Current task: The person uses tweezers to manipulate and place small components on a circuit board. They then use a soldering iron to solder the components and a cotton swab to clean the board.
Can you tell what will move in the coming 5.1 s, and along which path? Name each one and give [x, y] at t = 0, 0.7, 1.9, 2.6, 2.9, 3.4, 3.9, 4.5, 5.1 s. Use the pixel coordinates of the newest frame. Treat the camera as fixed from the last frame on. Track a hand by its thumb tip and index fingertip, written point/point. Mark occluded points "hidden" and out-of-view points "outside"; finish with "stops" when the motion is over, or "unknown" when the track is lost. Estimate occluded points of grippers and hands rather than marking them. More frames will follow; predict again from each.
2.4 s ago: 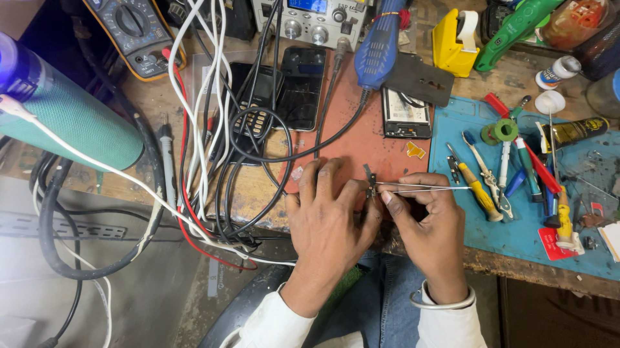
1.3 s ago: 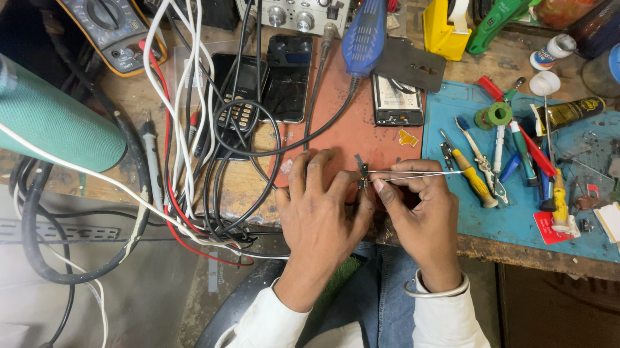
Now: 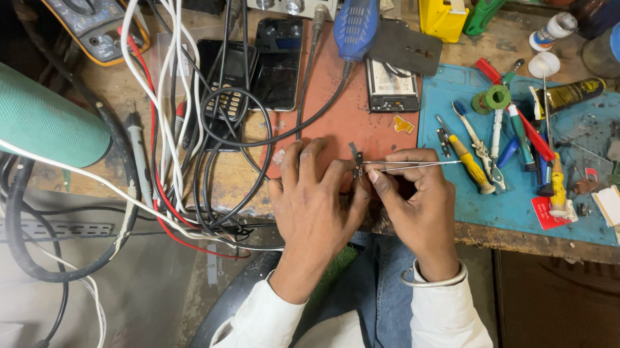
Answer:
metal tweezers: [412, 164] [412, 162] [431, 158] [435, 163] [431, 163] [411, 164] [413, 165] [411, 171] [412, 162]
left hand: [361, 185]/[346, 166] [361, 187]/[345, 168] [360, 185]/[348, 146] [355, 185]/[355, 175] [360, 192]/[362, 181] [363, 200]/[348, 177] [360, 192]/[351, 181] stops
right hand: [376, 173]/[394, 158] [376, 170]/[394, 156] [395, 161]/[413, 148] [398, 163]/[419, 150] [393, 166]/[415, 151] [375, 172]/[394, 155] [376, 173]/[394, 158] [375, 176]/[395, 160] [375, 170]/[393, 156]

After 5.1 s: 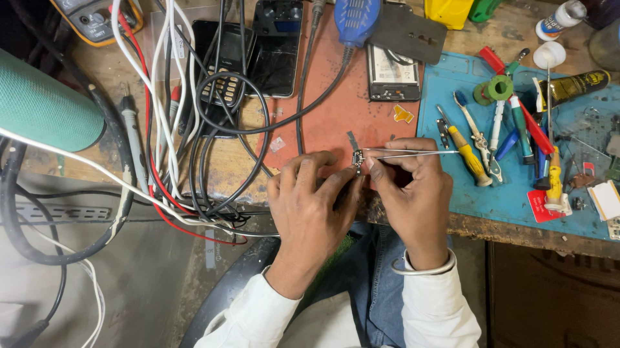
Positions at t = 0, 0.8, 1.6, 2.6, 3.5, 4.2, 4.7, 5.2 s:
left hand: [357, 183]/[348, 170] [358, 183]/[348, 171] [358, 183]/[349, 171] [359, 183]/[350, 171] [381, 203]/[362, 171] [377, 197]/[365, 170] [376, 195]/[365, 173] [372, 193]/[364, 169]

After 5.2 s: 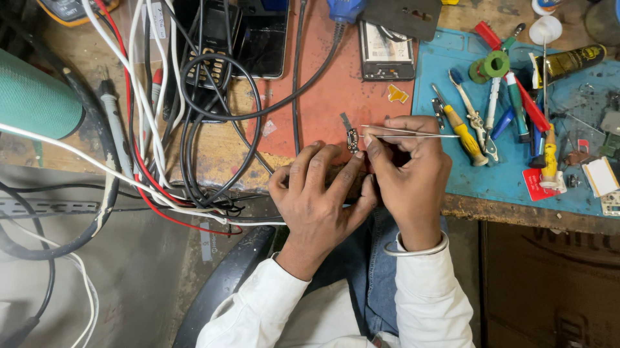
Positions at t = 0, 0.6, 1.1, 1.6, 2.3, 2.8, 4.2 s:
white toothbrush with blue bristles: [474, 114] [474, 114] [472, 112] [480, 98] [417, 152] [384, 168] [475, 99]
right hand: [372, 135]/[393, 123] [458, 132]/[469, 127] [480, 115]/[487, 116] [478, 108]/[496, 103] [424, 178]/[428, 152] [386, 181]/[387, 159] [402, 253]/[407, 246]

